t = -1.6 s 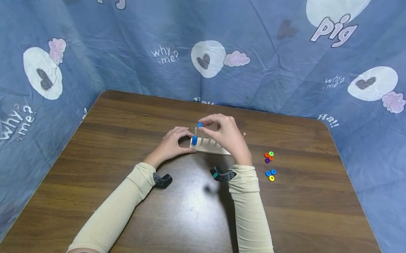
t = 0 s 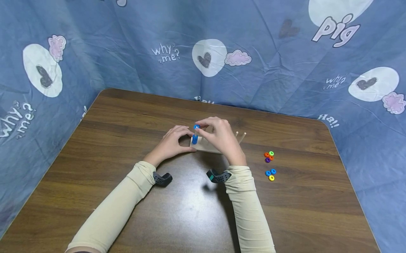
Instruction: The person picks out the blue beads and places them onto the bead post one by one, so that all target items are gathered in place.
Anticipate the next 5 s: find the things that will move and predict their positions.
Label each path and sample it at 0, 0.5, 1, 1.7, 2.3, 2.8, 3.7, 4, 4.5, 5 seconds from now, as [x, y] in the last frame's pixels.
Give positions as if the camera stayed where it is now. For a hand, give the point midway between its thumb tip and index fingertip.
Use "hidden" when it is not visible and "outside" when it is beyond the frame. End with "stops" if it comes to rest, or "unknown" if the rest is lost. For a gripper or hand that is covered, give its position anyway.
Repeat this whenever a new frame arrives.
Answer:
blue ring bead: [197, 127] [195, 135] stops
right hand: [190, 127] [190, 126] [190, 126] [193, 124] [216, 127] [234, 135] [258, 154] [262, 162] [265, 170] [266, 170]

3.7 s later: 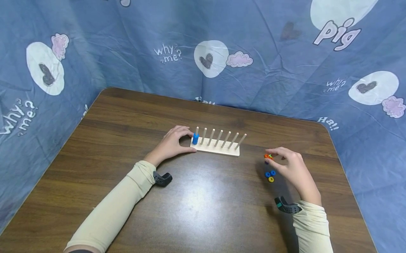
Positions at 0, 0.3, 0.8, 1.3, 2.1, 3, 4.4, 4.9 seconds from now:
blue ring bead: [273, 173] [273, 173] [273, 172] [274, 171] [268, 163] [256, 151] [223, 134] [210, 130]
right hand: [259, 155] [262, 163] [265, 171] [266, 171] [260, 164] [248, 152] [215, 136] [203, 132]

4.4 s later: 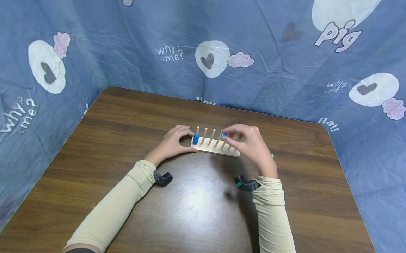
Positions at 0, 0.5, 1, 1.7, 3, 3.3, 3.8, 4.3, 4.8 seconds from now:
blue ring bead: [224, 134] [211, 130] [200, 125] [199, 126] [197, 133] stops
right hand: [216, 136] [203, 132] [193, 126] [192, 126] [192, 126] [193, 126] [194, 126] [196, 125] [206, 126]

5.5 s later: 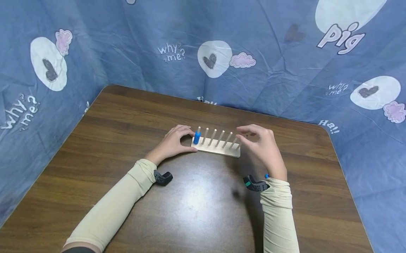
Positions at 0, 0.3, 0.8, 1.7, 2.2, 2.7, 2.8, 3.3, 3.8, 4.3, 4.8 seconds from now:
blue ring bead: [267, 176] [267, 176] [267, 176] [268, 174] [267, 175] [265, 167] [265, 165] [259, 154] [247, 145] [237, 136] [222, 131]
right hand: [231, 133] [244, 135] [256, 147] [257, 175] [259, 176] [257, 167] [256, 166] [251, 156] [239, 146] [228, 138] [215, 132]

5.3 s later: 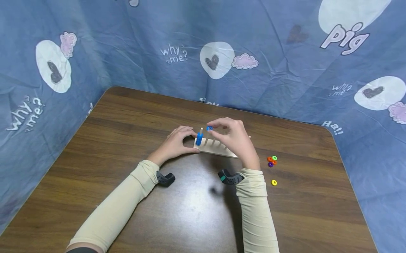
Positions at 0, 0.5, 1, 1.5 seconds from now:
blue ring bead: [210, 128] [202, 129] [203, 127] [201, 133]

